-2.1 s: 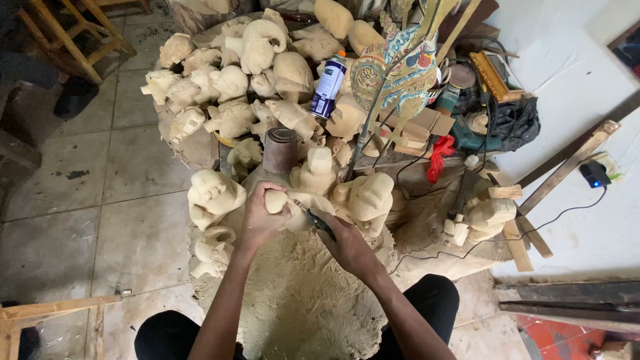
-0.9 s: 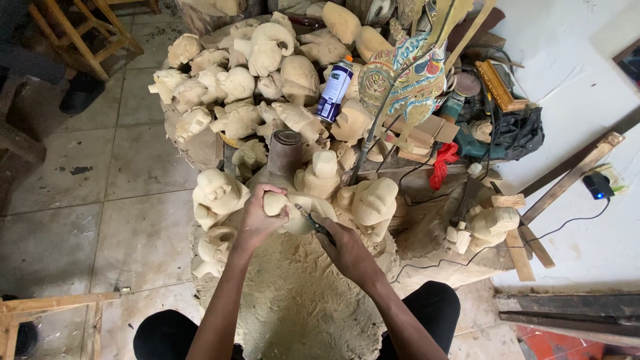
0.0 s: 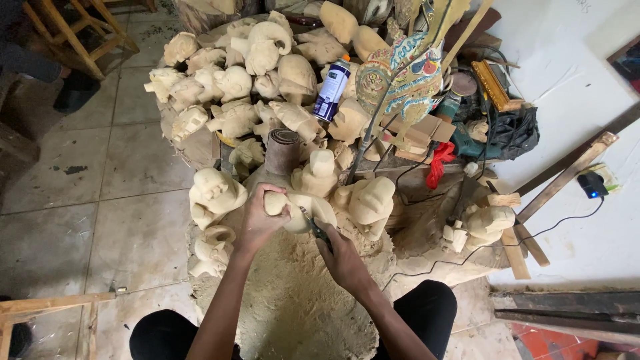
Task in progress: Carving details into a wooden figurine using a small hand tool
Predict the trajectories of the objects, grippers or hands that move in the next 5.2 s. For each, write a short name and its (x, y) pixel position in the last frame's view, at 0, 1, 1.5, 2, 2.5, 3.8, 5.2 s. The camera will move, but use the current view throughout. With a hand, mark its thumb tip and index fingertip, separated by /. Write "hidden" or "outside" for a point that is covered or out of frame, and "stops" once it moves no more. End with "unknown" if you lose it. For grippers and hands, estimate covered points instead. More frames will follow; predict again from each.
small black corded rotary carving tool: (317, 230) (315, 233) (316, 230) (316, 228) (316, 227) (314, 229) (313, 218)
left hand: (287, 210)/(278, 191) (286, 212)/(273, 196) (280, 209)/(265, 195) (289, 207)/(272, 191) (288, 202)/(272, 187) (288, 204)/(271, 188) (289, 208)/(274, 194)

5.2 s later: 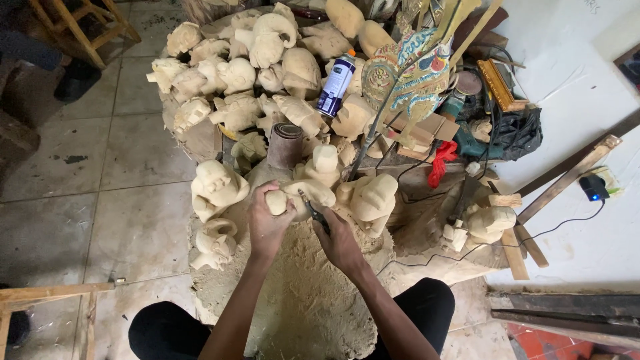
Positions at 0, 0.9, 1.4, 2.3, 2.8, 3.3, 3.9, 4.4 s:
left hand: (291, 203)/(276, 188) (306, 211)/(292, 192) (306, 212)/(292, 194) (298, 207)/(284, 192) (301, 208)/(289, 190) (297, 207)/(284, 191) stops

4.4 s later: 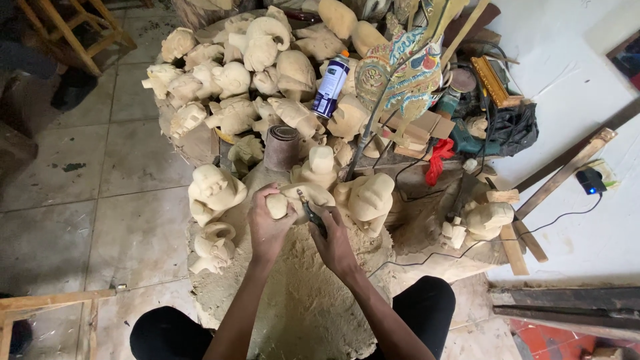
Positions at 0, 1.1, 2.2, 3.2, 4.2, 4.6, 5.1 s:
small black corded rotary carving tool: (312, 215) (314, 219) (317, 223) (315, 227) (318, 227) (324, 221) (321, 218)
right hand: (309, 224)/(309, 205) (313, 228)/(312, 209) (314, 231)/(312, 215) (311, 232)/(311, 222) (316, 233)/(313, 219) (321, 229)/(319, 215) (319, 227)/(316, 211)

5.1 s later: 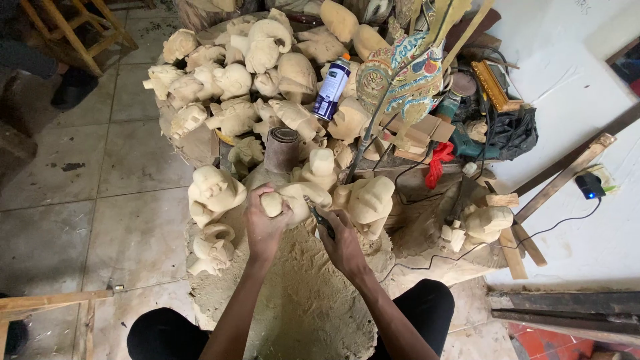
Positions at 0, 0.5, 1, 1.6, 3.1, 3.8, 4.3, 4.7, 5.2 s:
right hand: (319, 228)/(316, 211) (316, 226)/(313, 208) (316, 222)/(313, 205) (313, 218)/(312, 206) (318, 217)/(319, 196) (316, 221)/(316, 203) stops

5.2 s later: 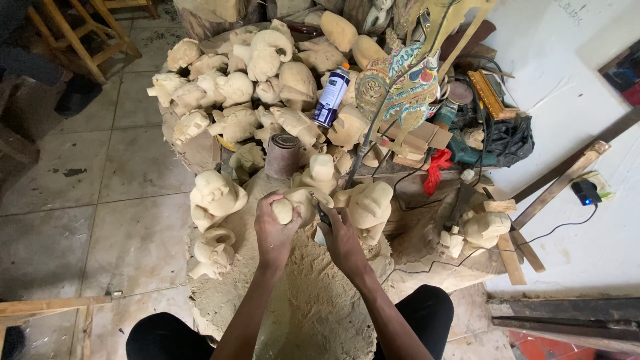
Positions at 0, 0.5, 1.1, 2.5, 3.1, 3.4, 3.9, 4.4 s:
pale wooden figurine head with neck peg: (300, 206) (299, 206) (298, 206) (293, 203) (288, 204) (286, 204) (284, 211) (290, 209)
small black corded rotary carving tool: (323, 215) (320, 220) (320, 227) (314, 233) (314, 236) (316, 232) (323, 227) (319, 226)
left hand: (299, 209)/(281, 197) (298, 208)/(280, 197) (296, 208)/(278, 196) (289, 205)/(271, 193) (280, 204)/(262, 192) (283, 213)/(268, 193) (286, 216)/(269, 187) (294, 201)/(281, 179)
right hand: (319, 223)/(321, 207) (315, 228)/(315, 210) (316, 237)/(315, 221) (311, 240)/(312, 229) (309, 240)/(311, 233) (310, 238)/(313, 232) (321, 233)/(322, 217) (315, 233)/(317, 217)

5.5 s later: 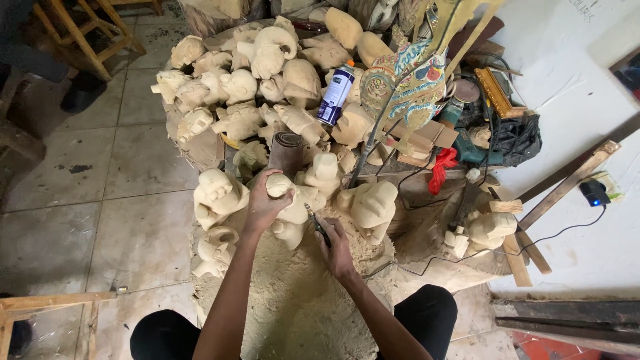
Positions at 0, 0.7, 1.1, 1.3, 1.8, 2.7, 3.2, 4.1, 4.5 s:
small black corded rotary carving tool: (319, 227) (308, 241) (321, 224) (322, 223) (328, 219) (326, 223) (325, 227) (326, 220) (325, 222)
left hand: (293, 195)/(281, 173) (293, 195)/(281, 173) (292, 195)/(280, 174) (295, 197)/(282, 174) (314, 200)/(305, 177) (306, 196)/(297, 173) stops
right hand: (317, 233)/(316, 215) (305, 244)/(301, 229) (318, 229)/(319, 211) (319, 229)/(320, 211) (325, 225)/(322, 209) (322, 231)/(320, 218) (321, 235)/(318, 221) (325, 225)/(320, 213) (324, 227)/(321, 216)

